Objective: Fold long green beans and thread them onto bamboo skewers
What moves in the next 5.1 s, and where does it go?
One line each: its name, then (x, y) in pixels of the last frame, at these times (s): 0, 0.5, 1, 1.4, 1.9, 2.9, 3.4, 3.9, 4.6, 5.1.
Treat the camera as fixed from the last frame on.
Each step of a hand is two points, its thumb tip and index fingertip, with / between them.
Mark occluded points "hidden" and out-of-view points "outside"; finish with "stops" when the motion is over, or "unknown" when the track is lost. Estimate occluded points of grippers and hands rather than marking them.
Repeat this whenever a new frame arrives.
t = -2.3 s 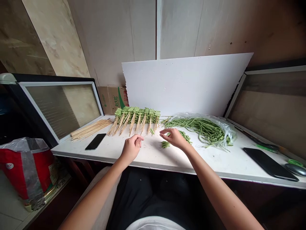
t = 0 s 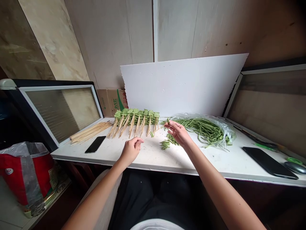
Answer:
short green bean piece: (168, 122) (168, 122) (165, 124) (157, 131) (153, 132) stops
right hand: (171, 122)/(168, 123) (170, 122)/(168, 123) (167, 124)/(166, 125) (158, 131)/(157, 133) (157, 132)/(155, 132) (164, 129)/(164, 128) (170, 123)/(168, 125) stops

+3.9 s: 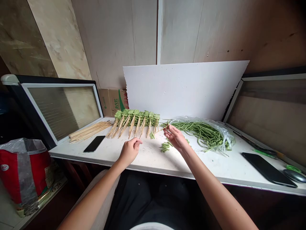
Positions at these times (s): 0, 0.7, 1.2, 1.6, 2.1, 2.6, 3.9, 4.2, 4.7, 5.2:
short green bean piece: (168, 126) (168, 126) (167, 125) (166, 126) (166, 124) (165, 127) (151, 132) stops
short green bean piece: hidden hidden hidden hidden hidden hidden hidden (165, 144) (167, 132) (166, 127)
right hand: (170, 126)/(167, 127) (170, 125)/(167, 126) (169, 126)/(167, 127) (167, 127)/(166, 127) (169, 125)/(167, 126) (166, 127)/(165, 128) (158, 135)/(157, 134) (165, 144)/(165, 145) (166, 134)/(167, 131) (168, 128)/(167, 129)

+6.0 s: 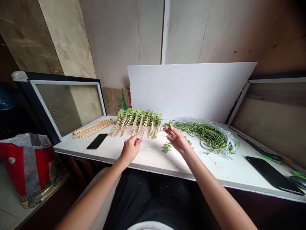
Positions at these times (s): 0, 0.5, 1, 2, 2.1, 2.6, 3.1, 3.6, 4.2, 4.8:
short green bean piece: (170, 126) (169, 126) (169, 127) (167, 130) (167, 130) (168, 128) (160, 133) (156, 137) (155, 133) (156, 136)
right hand: (171, 127)/(169, 127) (171, 128)/(169, 127) (170, 128)/(169, 127) (167, 129)/(168, 130) (167, 129)/(167, 130) (168, 129)/(168, 129) (160, 133)/(161, 137) (156, 137)/(157, 139) (168, 138)/(165, 137) (168, 145)/(166, 146)

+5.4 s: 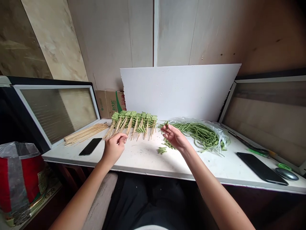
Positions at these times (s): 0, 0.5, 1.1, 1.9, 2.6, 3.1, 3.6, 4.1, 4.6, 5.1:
bamboo skewer with green bean pieces: (141, 129) (145, 133) (146, 133) (144, 134) (145, 135) stops
short green bean piece: (167, 126) (164, 127) (163, 127) (162, 128) (160, 129) (155, 132) (152, 135) stops
left hand: (124, 136)/(127, 138) (129, 139)/(131, 141) (128, 140)/(132, 142) (127, 140)/(131, 142) (127, 142)/(132, 142) (130, 143)/(135, 144) stops
right hand: (169, 125)/(166, 127) (165, 128)/(164, 128) (164, 128)/(164, 128) (163, 129)/(161, 129) (161, 129)/(160, 129) (156, 133)/(155, 134) (153, 135)/(153, 137) (164, 147)/(163, 148) (166, 143)/(165, 146) (167, 144)/(165, 147)

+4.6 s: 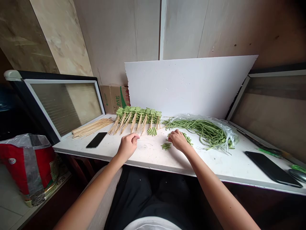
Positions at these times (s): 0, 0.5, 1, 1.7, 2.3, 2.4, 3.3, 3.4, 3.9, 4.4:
short green bean piece: hidden (169, 140) (165, 131) (168, 125) (168, 125) (168, 125) (165, 127) (165, 127) (158, 130) (156, 128)
right hand: (170, 139)/(169, 142) (171, 141)/(169, 143) (167, 131)/(166, 132) (169, 124)/(166, 125) (169, 124)/(167, 126) (170, 124)/(167, 126) (167, 126)/(166, 128) (166, 126)/(166, 128) (159, 129)/(160, 133) (163, 129)/(161, 128)

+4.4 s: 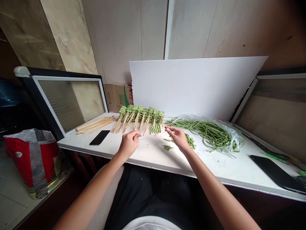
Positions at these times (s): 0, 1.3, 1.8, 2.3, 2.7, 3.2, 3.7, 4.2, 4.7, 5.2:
short green bean piece: hidden (170, 126) (173, 125) (172, 126) (171, 126) (167, 129) (161, 128) stops
short green bean piece: hidden hidden hidden hidden hidden hidden hidden (167, 144) (165, 137) (170, 127)
right hand: (167, 129)/(165, 128) (172, 128)/(170, 128) (175, 125)/(173, 126) (174, 126)/(171, 126) (172, 127)/(171, 127) (167, 130)/(166, 130) (165, 133)/(163, 130) (166, 145)/(167, 146) (165, 138)/(166, 138) (173, 125)/(170, 126)

